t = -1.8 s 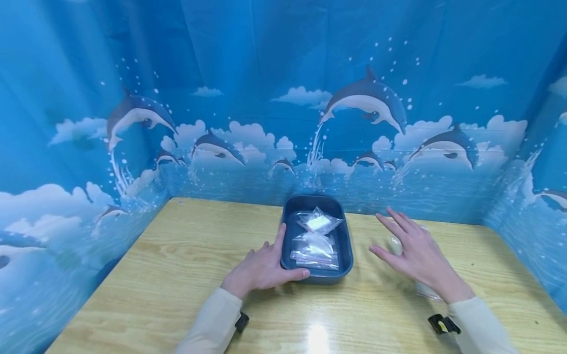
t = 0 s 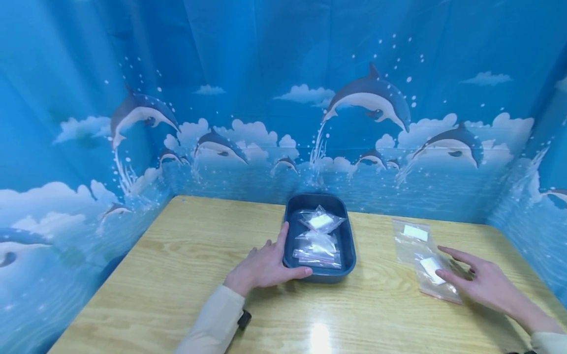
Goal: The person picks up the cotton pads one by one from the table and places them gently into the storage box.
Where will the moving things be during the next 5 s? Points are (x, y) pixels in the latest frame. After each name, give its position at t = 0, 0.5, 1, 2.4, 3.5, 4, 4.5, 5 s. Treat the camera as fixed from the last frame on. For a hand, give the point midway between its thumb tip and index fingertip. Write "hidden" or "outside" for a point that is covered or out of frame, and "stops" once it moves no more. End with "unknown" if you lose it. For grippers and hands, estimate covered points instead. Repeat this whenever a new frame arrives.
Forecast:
cotton pad in clear plastic bag: (435, 275) (433, 275) (429, 268) (395, 235) (345, 220) (320, 225) (316, 236) (316, 238)
right hand: (438, 260) (434, 273) (436, 275) (403, 238) (354, 228) (326, 231) (319, 239) (317, 244)

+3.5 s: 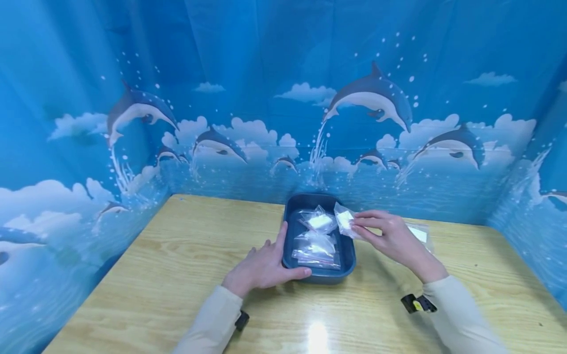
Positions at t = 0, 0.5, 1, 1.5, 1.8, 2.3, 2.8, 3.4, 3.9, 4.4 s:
cotton pad in clear plastic bag: (346, 221) (320, 226) (316, 237) (316, 239) stops
right hand: (354, 229) (326, 231) (319, 240) (317, 245) (318, 240) (337, 236) (360, 235) (387, 239) (399, 236) (414, 230)

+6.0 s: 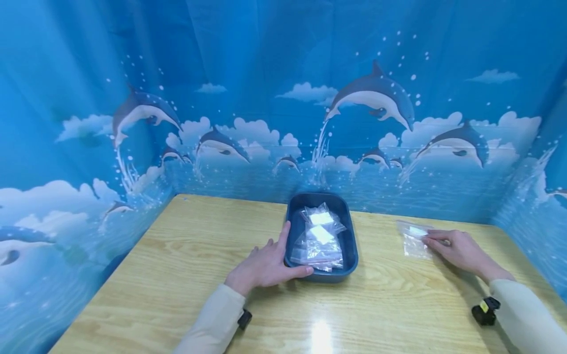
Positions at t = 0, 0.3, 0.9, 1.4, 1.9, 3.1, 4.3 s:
cotton pad in clear plastic bag: (415, 240) (419, 239) (416, 233) (403, 226) (387, 219) (346, 206) (317, 239)
right hand: (424, 239) (428, 234) (424, 227) (414, 221) (398, 215) (353, 202) (322, 236)

